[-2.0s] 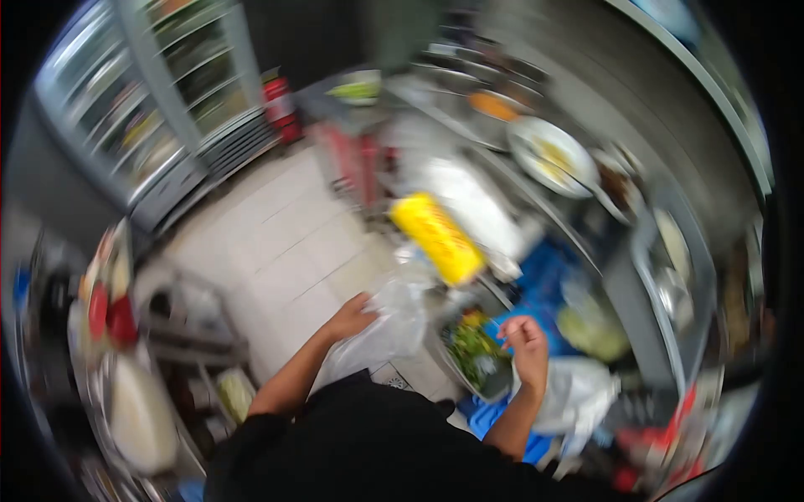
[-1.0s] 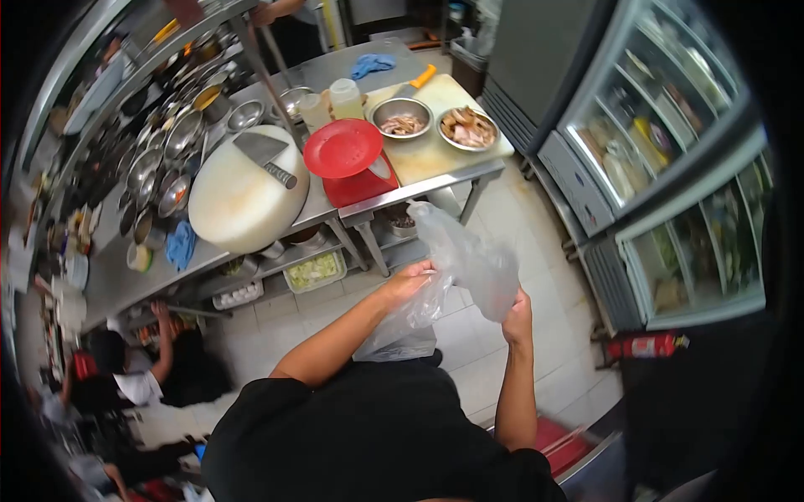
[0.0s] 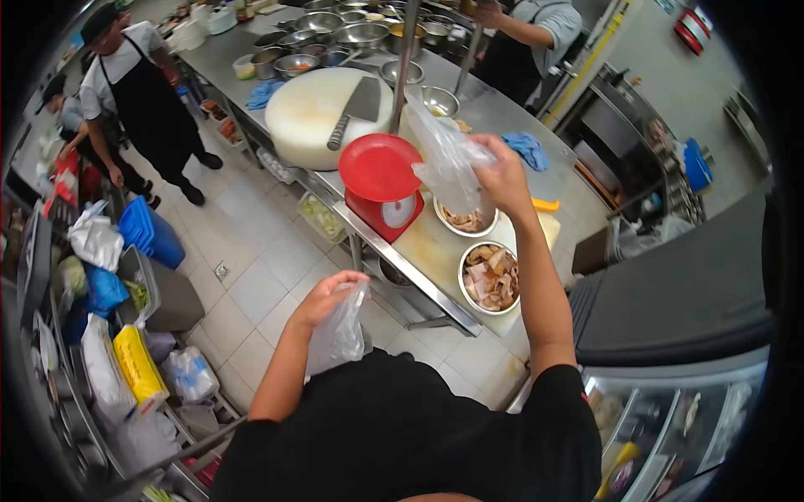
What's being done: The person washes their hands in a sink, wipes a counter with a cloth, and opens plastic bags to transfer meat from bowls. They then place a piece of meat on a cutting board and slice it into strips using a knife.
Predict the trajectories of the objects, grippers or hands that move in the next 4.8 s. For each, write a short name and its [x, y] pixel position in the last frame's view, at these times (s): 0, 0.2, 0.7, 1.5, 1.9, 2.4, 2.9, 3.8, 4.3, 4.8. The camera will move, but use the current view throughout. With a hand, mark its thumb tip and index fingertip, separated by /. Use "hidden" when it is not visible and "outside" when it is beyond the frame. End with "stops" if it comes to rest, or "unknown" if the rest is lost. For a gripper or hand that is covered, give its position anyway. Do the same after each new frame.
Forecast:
clear plastic bag: [337, 334] [342, 360] [347, 347] [355, 351] [446, 357] [623, 320] [583, 290] [577, 244] [578, 200] [555, 182]
clear plastic bag: [446, 161] [402, 114] [387, 120] [397, 124] [402, 129] stops
left hand: [357, 288]/[366, 280] [332, 315]/[338, 305] [340, 299]/[344, 291] [347, 305]/[350, 296] [460, 315]/[454, 280] [635, 295]/[634, 272] [596, 261]/[587, 252] [570, 210]/[561, 210] [552, 161]/[554, 151] [514, 181]/[502, 170]
right hand: [469, 166]/[470, 145] [426, 122]/[428, 106] [411, 137]/[411, 134] [431, 114]/[440, 94] [712, 314]/[720, 281] [744, 357]/[755, 338] [757, 304]/[759, 304] [740, 210]/[739, 205] [578, 157]/[568, 158] [590, 188]/[572, 175]

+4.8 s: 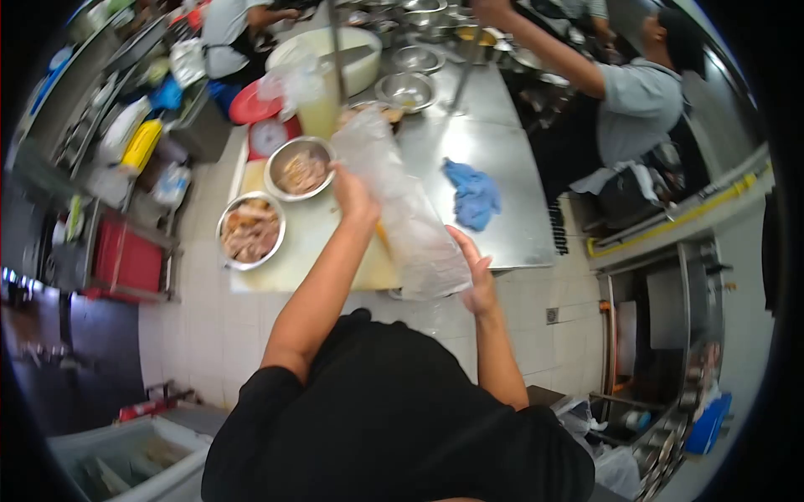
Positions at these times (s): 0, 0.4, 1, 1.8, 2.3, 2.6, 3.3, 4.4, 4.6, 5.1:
clear plastic bag: [400, 211] [467, 236] [533, 261] [524, 269] [522, 273] [510, 279] [442, 280] [171, 251] [174, 252] [180, 235]
left hand: [330, 163]/[352, 156] [401, 178]/[417, 181] [481, 298]/[487, 240] [481, 251]/[481, 241] [473, 275]/[480, 245] [462, 245]/[462, 251] [414, 302]/[411, 272] [147, 288]/[158, 279] [149, 284]/[161, 275] [155, 257]/[163, 246]
right hand: [447, 261]/[448, 230] [512, 276]/[508, 268] [560, 284]/[554, 277] [509, 297]/[561, 285] [561, 295]/[554, 288] [571, 284]/[560, 273] [498, 291]/[483, 281] [283, 224]/[289, 226] [284, 218]/[290, 217] [289, 234]/[296, 233]

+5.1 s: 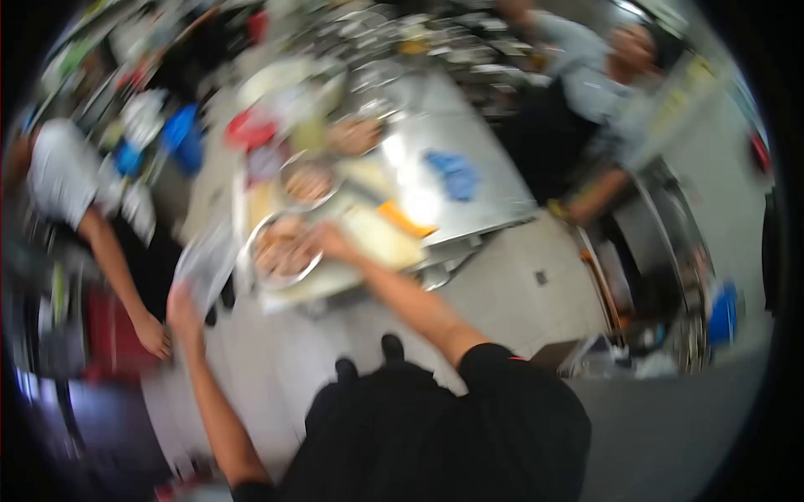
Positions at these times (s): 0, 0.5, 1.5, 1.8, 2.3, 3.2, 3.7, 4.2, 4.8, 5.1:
clear plastic bag: [206, 261] [266, 228] [302, 233] [313, 232] [293, 232] [274, 238] [283, 232] [299, 219] [289, 222] [268, 206]
steel bowl: [284, 247] [336, 266] [348, 243] [340, 233] [312, 211] [298, 196] [295, 200] [389, 122] [369, 101] [369, 101]
left hand: [184, 287]/[187, 278] [258, 236]/[256, 230] [317, 271]/[309, 271] [321, 264]/[315, 273] [293, 242]/[289, 254] [292, 235]/[290, 248] [318, 225]/[314, 226] [291, 241]/[293, 245] [266, 250]/[268, 259] [199, 205]/[201, 217]
right hand: [308, 244]/[313, 242] [367, 248]/[356, 206] [366, 225]/[373, 221] [340, 202]/[351, 191] [305, 195]/[303, 183] [319, 188]/[318, 183] [326, 204]/[326, 205] [416, 131]/[417, 132] [307, 168]/[299, 164] [301, 130]/[298, 129]

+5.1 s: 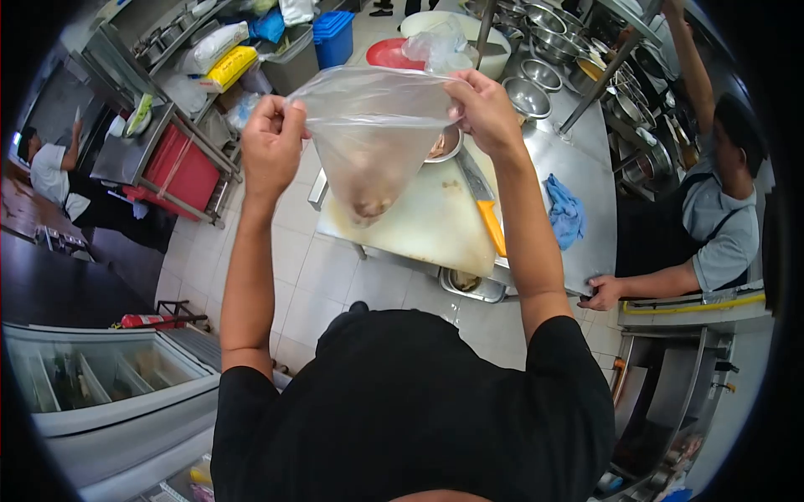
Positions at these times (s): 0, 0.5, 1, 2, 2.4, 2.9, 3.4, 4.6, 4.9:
clear plastic bag: [372, 141] [401, 175] [373, 142] [379, 206] [410, 207] [362, 196] [389, 188] [390, 195] [391, 195]
blue cloth: [565, 212] [565, 212] [565, 212] [565, 212] [565, 212] [565, 212] [565, 212] [568, 207] [553, 187]
left hand: [302, 104]/[299, 117] [341, 121]/[337, 115] [330, 190]/[318, 143] [403, 217]/[394, 183] [413, 237]/[411, 210] [372, 201]/[368, 197] [377, 202]/[376, 191] [392, 211]/[384, 196] [393, 209]/[385, 193]
right hand: [443, 86]/[442, 84] [471, 222]/[479, 168] [349, 149]/[348, 137] [341, 228]/[341, 213] [390, 220]/[403, 211] [517, 269]/[523, 248] [534, 285]/[538, 275] [562, 221]/[579, 214] [539, 192]/[552, 182]

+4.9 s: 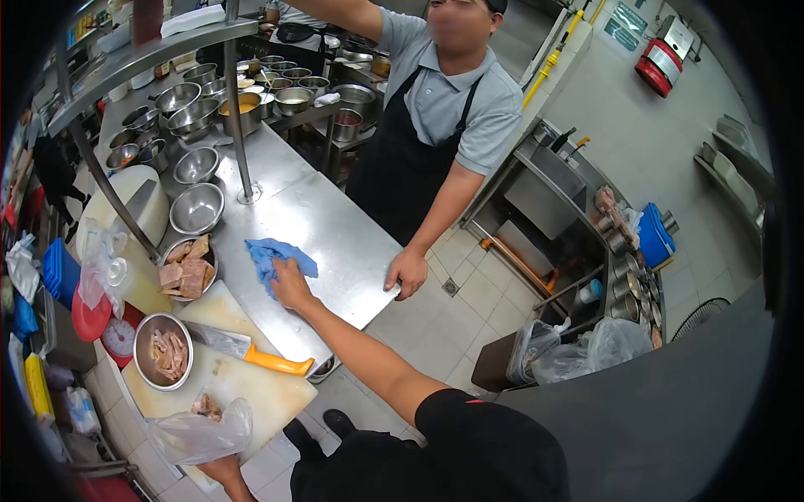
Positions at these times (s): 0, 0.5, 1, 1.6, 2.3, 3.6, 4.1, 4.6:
clear plastic bag: [201, 429] [211, 428] [214, 420] [86, 450] [75, 271] [81, 293] stops
clear plastic bag: [102, 265] [102, 265] [102, 265] [84, 268] [261, 288] [232, 315] [247, 312] [196, 345]
blue cloth: [279, 262] [275, 261] [268, 275] stops
left hand: [214, 433]/[197, 429] [223, 436]/[206, 425] [218, 439]/[196, 429] [80, 443]/[79, 431] [73, 277]/[74, 275] [84, 372]/[59, 368] [106, 369]/[86, 361] [135, 399]/[117, 383]
right hand: [274, 282]/[275, 260] [271, 279]/[270, 258] [125, 285]/[121, 267] [67, 265]/[69, 263] [333, 306]/[324, 300] [274, 356]/[273, 351] [270, 348]/[268, 340] [235, 393]/[227, 389]

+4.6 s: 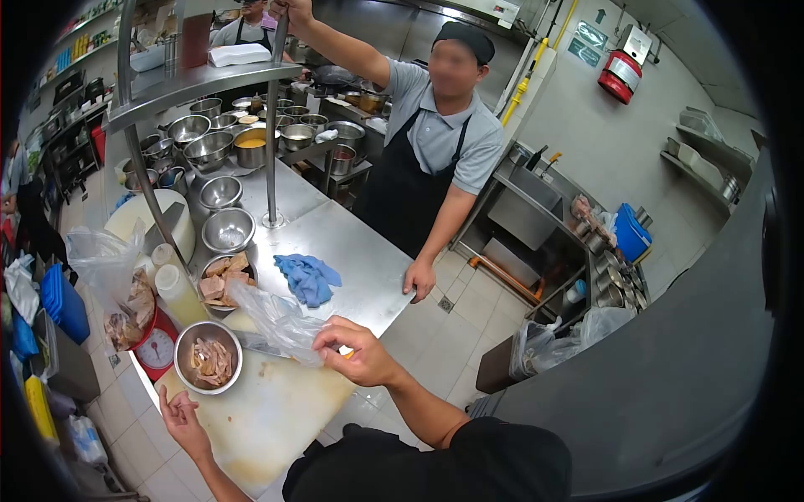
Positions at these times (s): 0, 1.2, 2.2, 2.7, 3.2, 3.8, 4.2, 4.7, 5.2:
clear plastic bag: [121, 295] [121, 295] [125, 299] [124, 298] [128, 286] [123, 279] [126, 296] [252, 215] [287, 207]
clear plastic bag: [279, 321] [277, 294] [264, 292] [250, 299] [245, 302] [271, 296] [316, 284] [419, 283] [437, 299]
left hand: [182, 400]/[160, 386] [106, 390]/[88, 386] [125, 330]/[87, 289] [123, 342]/[84, 306] [136, 313]/[108, 276] [109, 276]/[110, 275] [96, 262]/[108, 280] [239, 187]/[251, 212] [292, 186]/[298, 200]
right hand: [325, 352]/[319, 349] [278, 298]/[277, 280] [280, 299]/[278, 299] [274, 302]/[281, 307] [266, 322]/[264, 313] [293, 319]/[299, 319] [357, 285]/[366, 296] [460, 289]/[472, 291] [471, 292]/[475, 290]

